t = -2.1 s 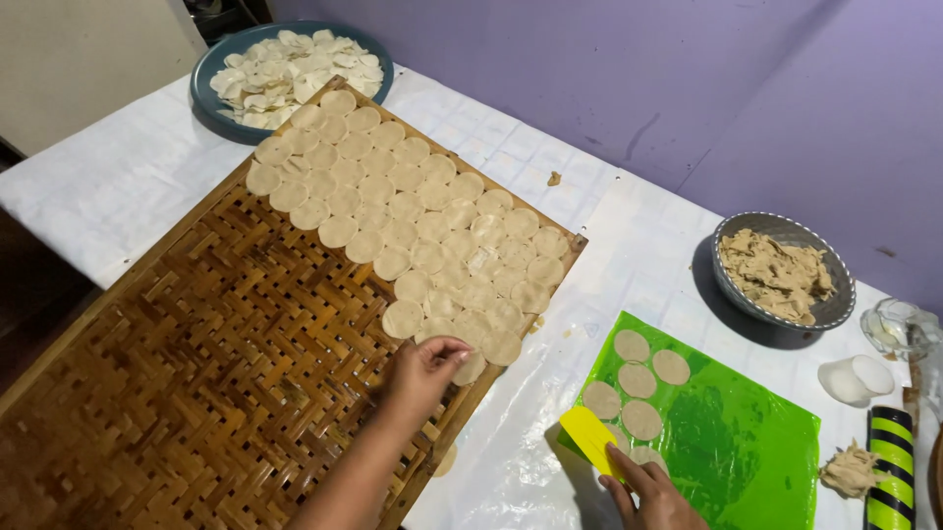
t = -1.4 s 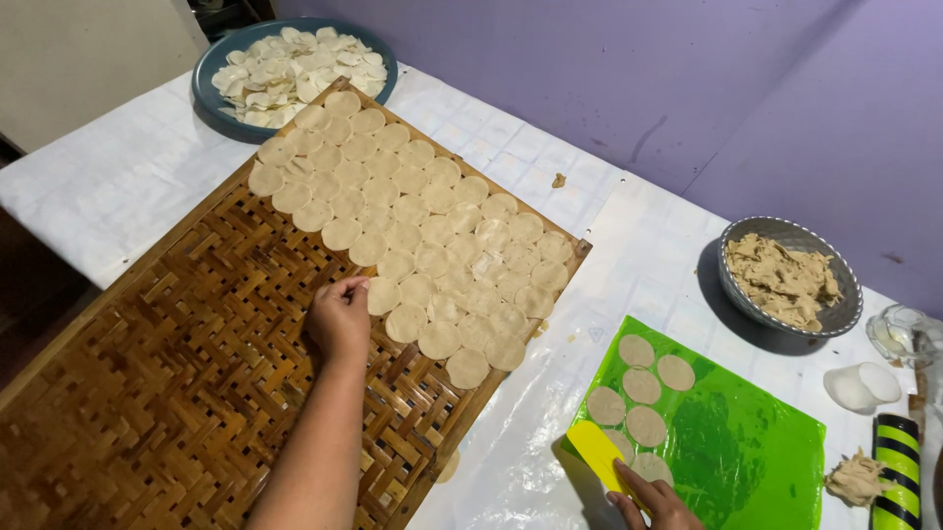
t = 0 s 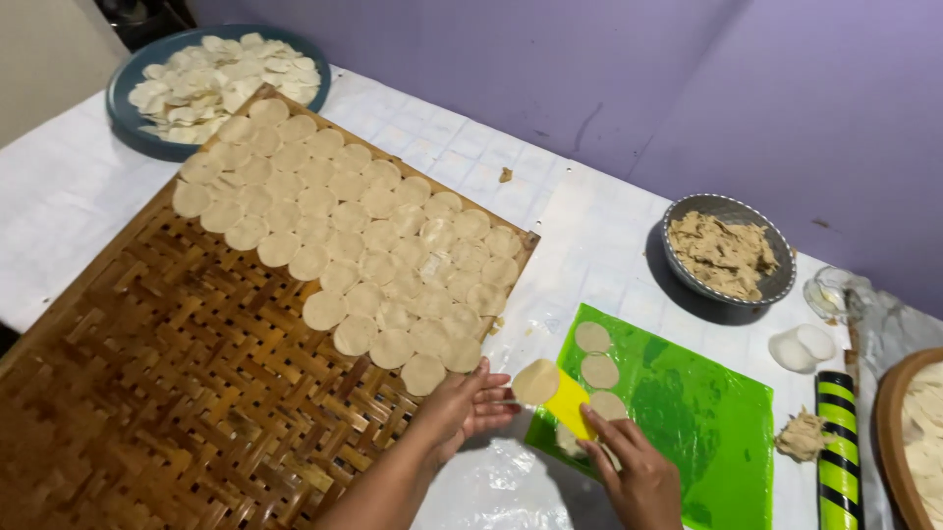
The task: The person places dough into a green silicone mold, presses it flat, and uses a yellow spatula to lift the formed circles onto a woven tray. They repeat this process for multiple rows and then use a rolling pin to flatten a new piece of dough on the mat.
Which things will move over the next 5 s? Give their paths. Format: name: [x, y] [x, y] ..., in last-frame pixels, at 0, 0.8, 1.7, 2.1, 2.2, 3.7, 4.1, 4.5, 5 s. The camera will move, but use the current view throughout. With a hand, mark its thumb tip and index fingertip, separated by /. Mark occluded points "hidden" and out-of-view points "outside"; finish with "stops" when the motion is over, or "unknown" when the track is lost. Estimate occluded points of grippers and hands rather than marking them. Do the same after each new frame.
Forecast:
yellow spatula: [569, 403] [551, 413] [683, 477] [651, 504] [653, 503] hidden hidden hidden [654, 448]
dough circle: [535, 383] [307, 287] [303, 297] stops
dough circle: [618, 450] [618, 450] [618, 450] [618, 450] [618, 450] [299, 316] [289, 269] [278, 274] [266, 279]
left hand: [484, 362]/[507, 382] [308, 290]/[309, 281] [285, 310]/[279, 302] [415, 353]/[417, 337] [434, 364]/[436, 346] [299, 315]/[287, 305] [278, 266]/[275, 260] [251, 265]/[253, 256] [249, 291]/[238, 272]
right hand: [583, 443]/[586, 407] [572, 451]/[570, 421] [698, 525]/[708, 503] outside/[677, 526] outside/[678, 524] unknown

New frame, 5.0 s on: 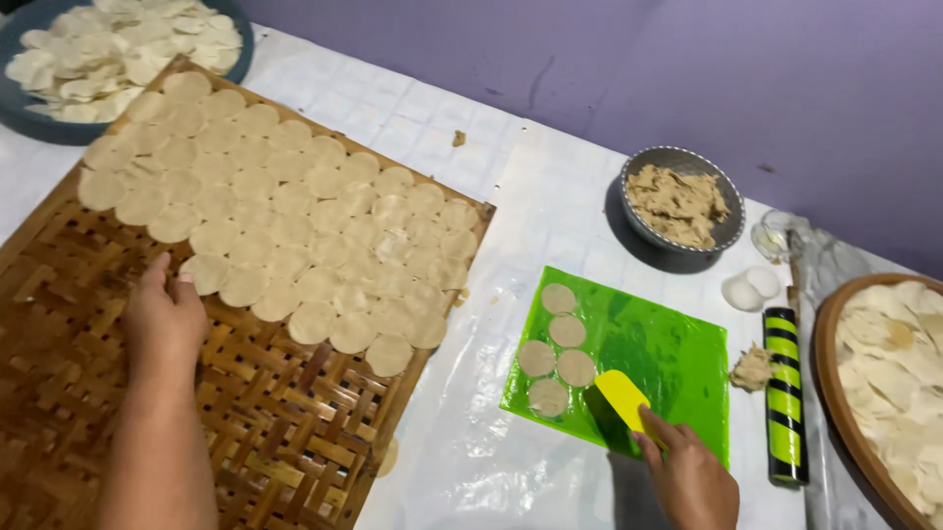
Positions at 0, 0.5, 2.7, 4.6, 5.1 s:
yellow spatula: [623, 399] [605, 407] [577, 379] hidden hidden
dough circle: [576, 368] [576, 368] [170, 246] [160, 243] [160, 243]
dough circle: [567, 331] [567, 331] [567, 331] [204, 260] [147, 225]
left hand: [187, 282]/[171, 262] [398, 340]/[397, 312] [162, 254]/[135, 245] [183, 274]/[183, 264] [126, 228]/[121, 222]
right hand: [636, 443]/[644, 417] [623, 439]/[627, 434] [594, 420]/[599, 394] unknown

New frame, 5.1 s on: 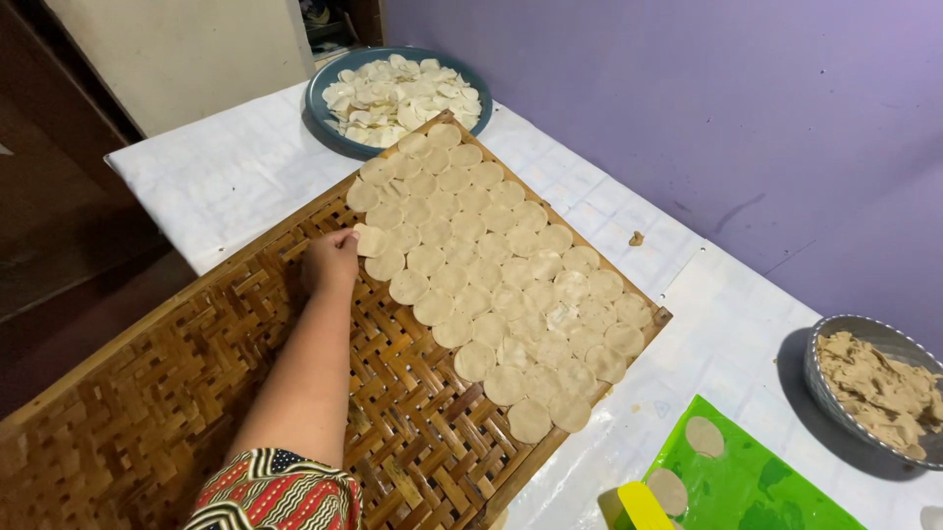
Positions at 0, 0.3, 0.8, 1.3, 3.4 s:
yellow spatula: hidden hidden [724, 514] [715, 471] [680, 495]
dough circle: [704, 436] [704, 436] [704, 436] [706, 441] [339, 218]
left hand: [354, 237]/[351, 231] [346, 238]/[344, 230] [435, 314]/[425, 288] [533, 409]/[533, 381] [339, 225]/[317, 205]

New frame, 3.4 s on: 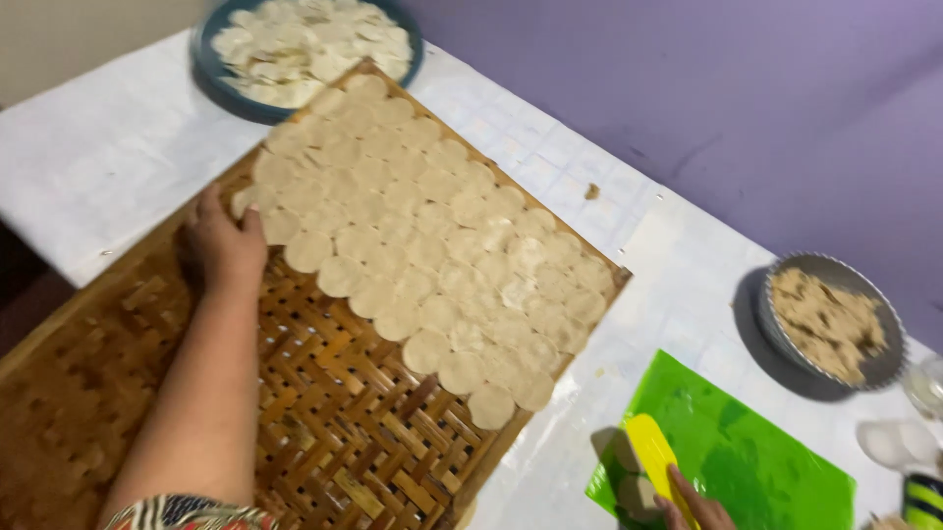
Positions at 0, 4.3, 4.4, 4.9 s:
yellow spatula: [651, 453] [596, 402] [594, 399] [564, 400]
dough circle: [250, 202] [342, 161] stops
woven bamboo tray: [280, 346] [359, 329] [363, 329] [339, 308]
left hand: [251, 211]/[219, 189] [262, 163]/[255, 177] [277, 168]/[269, 174] [286, 164]/[252, 146]
right hand: [659, 503]/[676, 474] [573, 435]/[566, 437] [573, 435]/[566, 440] [557, 434]/[555, 427]

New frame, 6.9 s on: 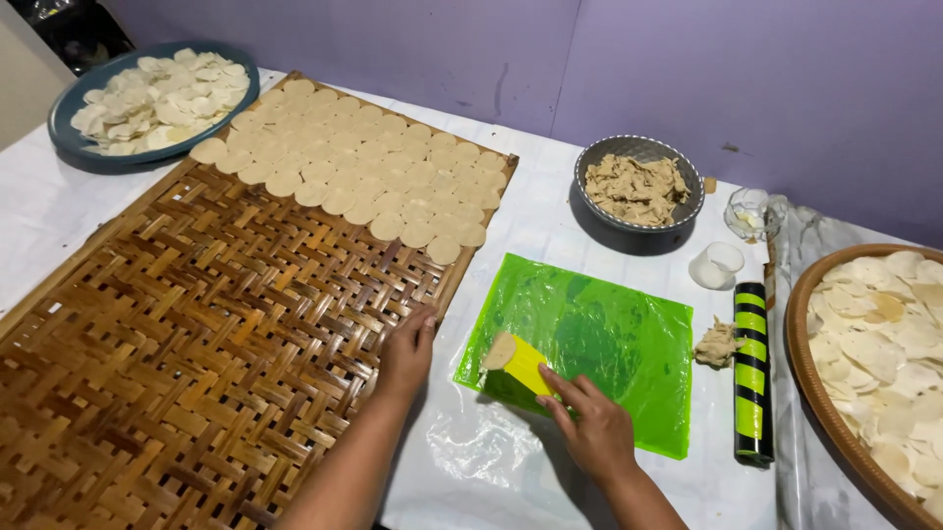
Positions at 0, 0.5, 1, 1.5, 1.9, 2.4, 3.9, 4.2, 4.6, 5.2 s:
yellow spatula: [528, 367] [485, 369] [523, 376] [614, 376] [659, 372] [680, 364] stops
green and black striped rolling pin: [751, 372] [751, 372] [751, 372] [751, 372] [751, 372] [751, 372] [580, 344] [580, 333] [573, 352] [575, 349]
lump of dough: [716, 344] [716, 344] [716, 344] [716, 344] [716, 344] [604, 329] [587, 323] stops
dough circle: [498, 352] [463, 358] [434, 274] [445, 268] [453, 268] stops
left hand: [428, 326]/[436, 310] [469, 358]/[471, 353] [440, 287]/[442, 276] [441, 288]/[440, 265] [439, 291]/[436, 275] [510, 355]/[517, 341] [544, 305]/[542, 291] [548, 286]/[545, 269] [536, 317]/[533, 293] [495, 280]/[508, 270]
right hand: [544, 401]/[543, 369] [514, 410]/[516, 381] [551, 428]/[556, 402] [630, 442]/[642, 414] [678, 392]/[711, 373] [602, 351]/[599, 317] [603, 350]/[627, 325] [614, 313]/[627, 302] [603, 358]/[637, 330] [614, 396]/[630, 351]

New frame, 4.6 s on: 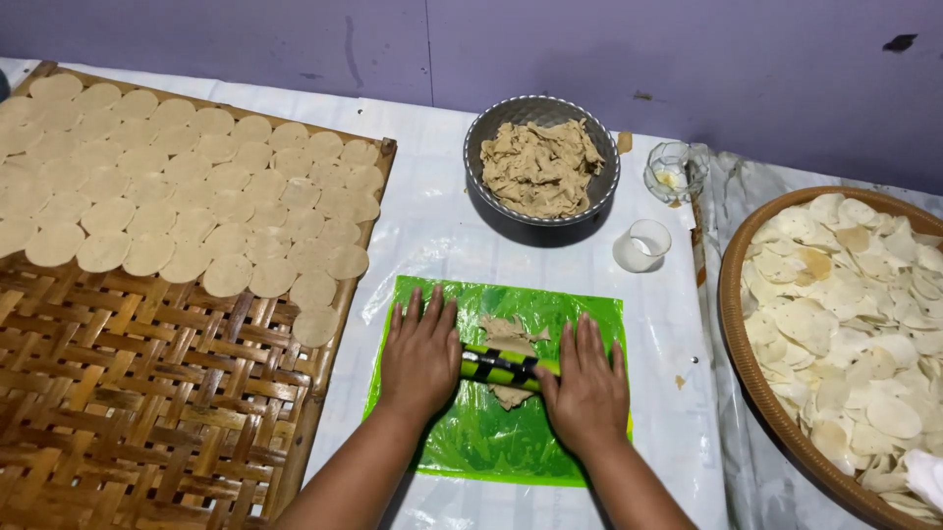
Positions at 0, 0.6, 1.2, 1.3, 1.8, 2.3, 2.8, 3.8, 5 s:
green and black striped rolling pin: [504, 370] [507, 362] [615, 341] [573, 351] [510, 353] [510, 357] [516, 373] [511, 345] [512, 380]
lump of dough: [508, 358] [508, 358] [522, 381] [523, 388] [515, 395] stops
left hand: [455, 333]/[449, 301] [397, 299]/[413, 278] [501, 393]/[507, 378] [472, 380]/[482, 362] [473, 303]/[469, 281] [472, 313]/[467, 286] [468, 360]/[457, 317] [480, 309]/[468, 275] [479, 365]/[472, 326]
right hand: [538, 366]/[572, 323] [556, 406]/[567, 352] [643, 411]/[663, 363] [617, 410]/[627, 358] [538, 327]/[560, 307] [536, 344]/[561, 315] [529, 385]/[571, 340] [522, 340]/[547, 301] [536, 397]/[549, 349]

